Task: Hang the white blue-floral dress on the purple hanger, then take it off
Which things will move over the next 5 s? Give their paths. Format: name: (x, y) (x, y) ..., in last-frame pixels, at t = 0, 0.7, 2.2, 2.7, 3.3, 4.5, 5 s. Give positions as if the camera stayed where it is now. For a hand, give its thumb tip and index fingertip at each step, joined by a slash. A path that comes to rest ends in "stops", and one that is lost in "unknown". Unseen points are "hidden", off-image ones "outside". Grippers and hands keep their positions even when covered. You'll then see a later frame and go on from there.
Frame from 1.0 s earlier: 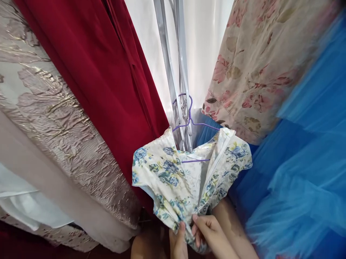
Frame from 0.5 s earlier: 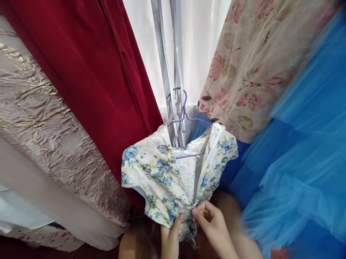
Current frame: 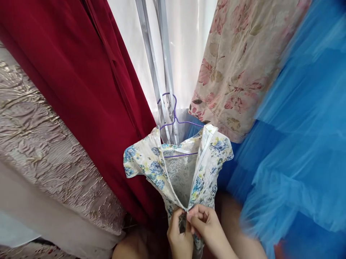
white blue-floral dress: (178, 180) (176, 177) (193, 170) (205, 160) (218, 218) (167, 188) (160, 196)
left hand: (188, 218)/(186, 213) (192, 222)/(194, 227) (149, 170)/(150, 172) (187, 183)/(192, 184) (207, 209)/(214, 213) (109, 177)/(109, 180) (80, 193)/(83, 188)
right hand: (186, 214)/(189, 222) (179, 145)/(178, 151) (188, 186)/(189, 191) (198, 186)/(198, 176) (221, 217)/(219, 215) (198, 159)/(195, 163) (193, 160)/(196, 166)

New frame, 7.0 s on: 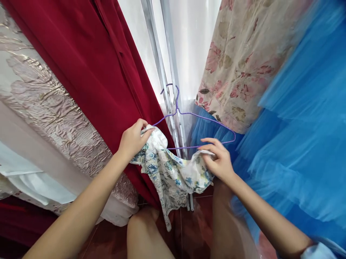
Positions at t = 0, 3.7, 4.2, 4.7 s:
white blue-floral dress: (172, 173) (163, 166) (170, 159) (170, 158)
left hand: (151, 130)/(147, 127) (146, 199)/(144, 192) (188, 193)/(186, 187) (187, 195)/(188, 202)
right hand: (206, 153)/(200, 151) (175, 184)/(181, 192) (185, 192)/(189, 197) (180, 167)/(181, 180)

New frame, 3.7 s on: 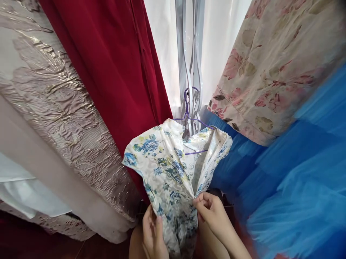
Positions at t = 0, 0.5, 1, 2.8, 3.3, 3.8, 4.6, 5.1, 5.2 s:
white blue-floral dress: (176, 176) (185, 168) (187, 168) (189, 189) (216, 222) (226, 207) (180, 174) (181, 175) (181, 177)
left hand: (157, 216)/(153, 206) (206, 210)/(203, 203) (206, 214)/(208, 222) (159, 163)/(159, 169) (210, 201)/(211, 196) unknown
right hand: (192, 199)/(198, 209) (206, 210)/(210, 217) (204, 181)/(204, 196) (193, 211)/(197, 219) (214, 218)/(205, 206) (243, 172)/(236, 161) (217, 151)/(220, 156) (213, 156)/(217, 160) (213, 155)/(217, 160)

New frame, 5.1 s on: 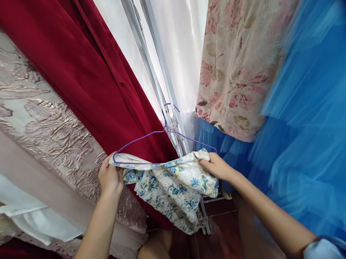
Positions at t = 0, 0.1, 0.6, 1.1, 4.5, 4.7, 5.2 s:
white blue-floral dress: (173, 186) (172, 187) (168, 190) (167, 194) (187, 190) (187, 185) (186, 182)
left hand: (119, 158)/(116, 154) (116, 162)/(112, 158) (111, 164)/(107, 165) unknown
right hand: (201, 162)/(206, 165) (201, 161)/(206, 165) (200, 163)/(205, 166) (200, 166)/(206, 170) (204, 206)/(207, 198) (202, 199)/(206, 194) (199, 210)/(206, 221)

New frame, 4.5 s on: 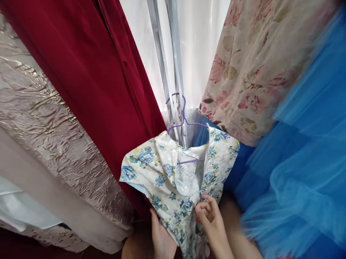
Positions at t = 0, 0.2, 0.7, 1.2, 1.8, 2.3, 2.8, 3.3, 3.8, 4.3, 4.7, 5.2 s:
white blue-floral dress: (181, 187) (181, 183) (181, 179) (185, 175) (187, 174) (189, 172) (196, 174) (197, 184) (188, 179) (189, 182) (188, 186) (186, 171)
left hand: (160, 202)/(171, 195) (177, 216)/(174, 207) (172, 217)/(164, 208) (191, 224)/(195, 219) (193, 230)/(198, 229) (190, 204)/(194, 205) (187, 130)/(186, 130) (191, 149)/(193, 149) (185, 154)/(188, 154) (189, 203)/(195, 206) (176, 163)/(149, 150) (135, 157)/(139, 151)
right hand: (198, 206)/(201, 197) (196, 198)/(200, 193) (192, 209)/(198, 221) (194, 233)/(198, 229) (197, 230)/(198, 223) (199, 228)/(203, 237) (206, 228)/(210, 239) (208, 166)/(204, 150) (190, 143)/(191, 149) (200, 130)/(201, 138) (206, 142)/(218, 146) (236, 138)/(234, 138)

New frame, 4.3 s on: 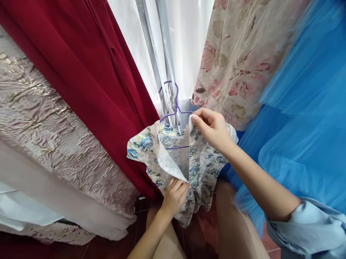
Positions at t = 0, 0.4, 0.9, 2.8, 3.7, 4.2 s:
white blue-floral dress: (187, 165) (186, 167) (183, 157) (217, 220) (214, 180) (172, 174)
left hand: (188, 185)/(192, 187) (173, 150)/(146, 138) (133, 148)/(135, 142) (182, 236)/(183, 237) (170, 183)/(175, 177) (132, 147)/(135, 144)
right hand: (194, 115)/(196, 124) (200, 127)/(211, 129) (227, 123)/(226, 124) (218, 169)/(215, 164) (223, 147)/(219, 136) (195, 136)/(198, 143)

